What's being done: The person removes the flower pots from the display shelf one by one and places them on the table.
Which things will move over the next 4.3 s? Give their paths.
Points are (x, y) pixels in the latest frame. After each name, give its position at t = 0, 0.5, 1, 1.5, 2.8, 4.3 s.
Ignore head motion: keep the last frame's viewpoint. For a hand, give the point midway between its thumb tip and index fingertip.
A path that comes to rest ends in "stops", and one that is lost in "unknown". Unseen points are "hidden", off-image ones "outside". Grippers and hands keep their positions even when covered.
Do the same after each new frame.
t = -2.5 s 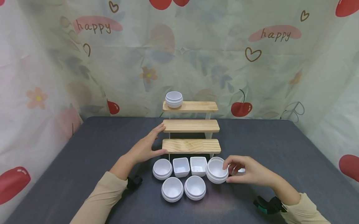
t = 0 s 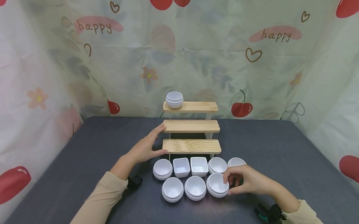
right hand: (225, 185) (224, 187) (224, 188) (224, 188) (223, 161) (186, 101)

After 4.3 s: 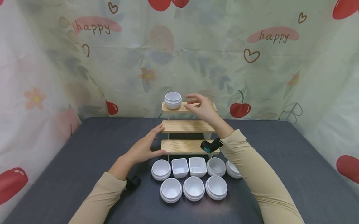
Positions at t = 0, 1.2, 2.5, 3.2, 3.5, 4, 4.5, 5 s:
round white flower pot: (173, 100) (174, 100) (191, 106) (195, 121) (198, 125) (204, 129) (207, 132) (209, 137)
left hand: (166, 139) (166, 139) (167, 131) (166, 131) (167, 131) (168, 136) stops
right hand: (185, 102) (177, 102) (196, 110) (201, 124) (204, 129) (209, 132) (212, 135) (214, 140)

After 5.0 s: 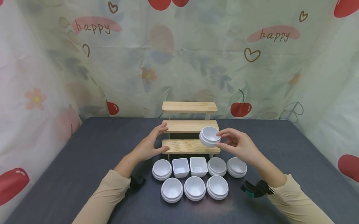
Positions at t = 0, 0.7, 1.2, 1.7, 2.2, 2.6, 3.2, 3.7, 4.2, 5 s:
round white flower pot: (210, 137) (209, 142) (213, 147) (218, 153) (222, 159) (226, 162) (234, 166) (238, 170) (239, 174) (240, 180)
right hand: (215, 140) (215, 145) (219, 150) (225, 155) (230, 161) (233, 163) (241, 167) (244, 170) (246, 175) (247, 179)

